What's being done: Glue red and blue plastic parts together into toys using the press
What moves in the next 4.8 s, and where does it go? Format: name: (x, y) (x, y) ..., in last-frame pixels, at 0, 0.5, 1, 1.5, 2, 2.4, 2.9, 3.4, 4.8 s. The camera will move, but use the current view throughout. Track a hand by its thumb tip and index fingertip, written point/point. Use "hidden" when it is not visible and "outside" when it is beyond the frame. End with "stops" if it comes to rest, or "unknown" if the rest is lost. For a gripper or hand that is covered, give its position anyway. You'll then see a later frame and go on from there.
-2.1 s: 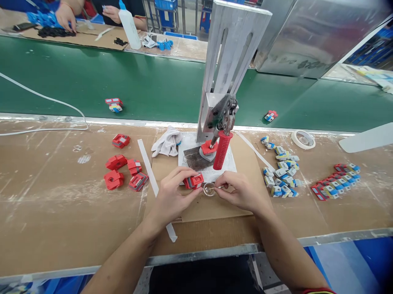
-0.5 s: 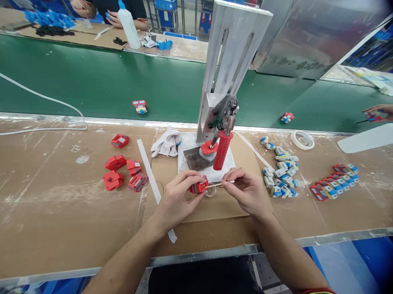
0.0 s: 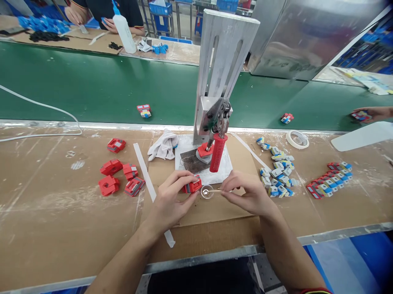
red plastic toy body: (192, 186) (188, 181) (186, 181) (200, 190) (197, 192) (211, 213) (216, 248) (211, 237) (181, 174)
blue, yellow and grey toy part: hidden hidden (278, 142) (245, 191) (204, 201) (211, 229) (220, 274) (215, 261) (175, 186)
left hand: (196, 186)/(199, 182) (192, 186)/(191, 174) (190, 186)/(189, 174) (204, 200)/(203, 186) (199, 203)/(207, 186) (215, 234)/(225, 215) outside/(223, 245) (217, 276)/(206, 216) (179, 196)/(201, 170)
right hand: (219, 192)/(221, 197) (270, 154)/(269, 147) (273, 141)/(272, 138) (243, 203)/(253, 191) (208, 203)/(201, 199) (221, 238)/(209, 236) outside/(220, 229) (228, 274)/(219, 220) (296, 129)/(282, 84)

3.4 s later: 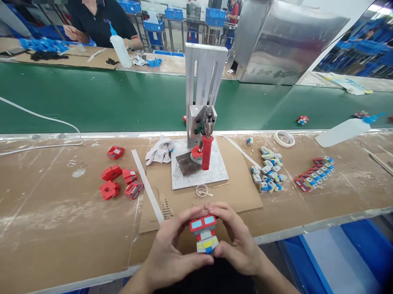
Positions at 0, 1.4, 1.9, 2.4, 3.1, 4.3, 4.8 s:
red plastic toy body: (203, 225) (172, 174) (196, 183) (171, 149) (190, 147) (198, 151) (198, 152)
blue, yellow and grey toy part: (207, 244) (170, 183) (183, 194) (172, 158) hidden hidden hidden
red-handled press lever: (207, 153) (207, 153) (207, 153) (207, 153) (214, 47) (222, 161) (215, 164)
assembled red and blue toy: (196, 153) (196, 153) (252, 175) (304, 189) (299, 190) stops
left hand: (209, 258)/(198, 206) (174, 191)/(193, 168) (183, 199)/(204, 165) (175, 159)/(171, 143) (197, 153)/(194, 141) (201, 157)/(204, 146) (200, 158)/(202, 147)
right hand: (218, 254)/(210, 210) (247, 126)/(239, 96) (268, 178)/(263, 170) (304, 189)/(303, 188) (217, 55)/(232, 18) (218, 164)/(215, 139) (204, 159)/(203, 154)

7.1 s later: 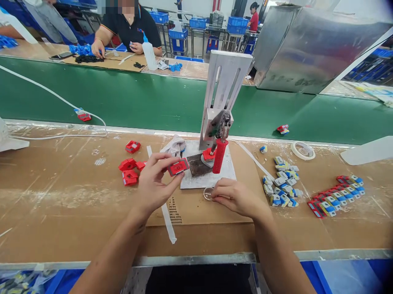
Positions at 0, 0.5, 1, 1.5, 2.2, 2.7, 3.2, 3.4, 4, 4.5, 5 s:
thin glue applicator stick: (211, 194) (216, 189) (218, 188) (213, 188) (214, 186) (212, 185) (215, 191) (215, 192) (216, 187) (212, 190) (216, 188)
red plastic toy body: (178, 167) (185, 176) (188, 180) (201, 192) (198, 191) (194, 190) (192, 183) (192, 182) (198, 185) (198, 187) (195, 188)
left hand: (180, 173)/(179, 161) (188, 183)/(186, 169) (191, 187)/(188, 173) (204, 200)/(203, 187) (203, 199)/(201, 186) (200, 195)/(200, 185) (195, 189)/(195, 179) (193, 188)/(193, 179) (199, 190)/(200, 183) stops
right hand: (212, 196)/(211, 200) (221, 188)/(223, 189) (224, 187)/(228, 187) (219, 185)/(227, 188) (220, 186)/(226, 188) (220, 185)/(224, 189) (223, 191)/(222, 190) (220, 191)/(219, 190) (225, 186)/(237, 186) (216, 189)/(229, 189) (220, 190)/(232, 186)

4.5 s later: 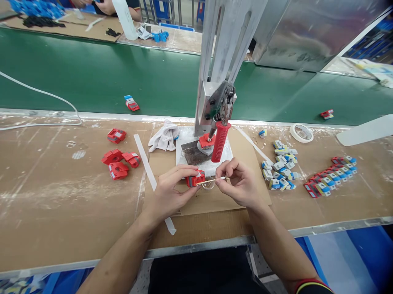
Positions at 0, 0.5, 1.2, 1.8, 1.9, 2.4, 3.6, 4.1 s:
red plastic toy body: (195, 179) (192, 180) (184, 173) (186, 173) (190, 175) (180, 165) outside outside
blue, yellow and grey toy part: hidden hidden hidden (271, 163) (261, 166) hidden hidden hidden
left hand: (199, 184)/(200, 177) (197, 182)/(199, 176) (187, 177)/(186, 168) (191, 177)/(189, 166) (194, 180)/(193, 167) (186, 168)/(180, 155) outside outside
right hand: (215, 180)/(230, 179) (219, 180)/(233, 175) (230, 185)/(230, 174) (266, 164)/(265, 154) (266, 164)/(264, 153) (229, 245)/(221, 248) (141, 274)/(129, 253) (133, 253)/(137, 244)

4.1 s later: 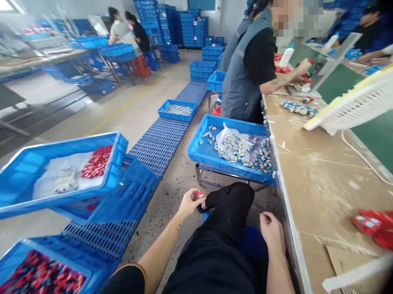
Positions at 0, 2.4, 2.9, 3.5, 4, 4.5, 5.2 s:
red plastic toy body: (200, 195) hidden hidden (197, 186) (272, 201) (372, 229) outside
blue, yellow and grey toy part: hidden hidden hidden (229, 184) (323, 213) outside outside
right hand: (262, 214)/(261, 213) (215, 161)/(217, 161) (165, 151)/(166, 154) (234, 189)/(234, 184) (341, 230)/(319, 198) outside unknown

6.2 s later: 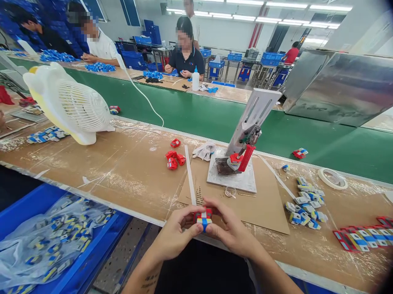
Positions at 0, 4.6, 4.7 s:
red plastic toy body: (203, 215) hidden (216, 215)
blue, yellow and grey toy part: (204, 224) hidden (212, 212)
right hand: (205, 228)/(202, 200) (232, 200)/(228, 204) (237, 197)/(231, 202)

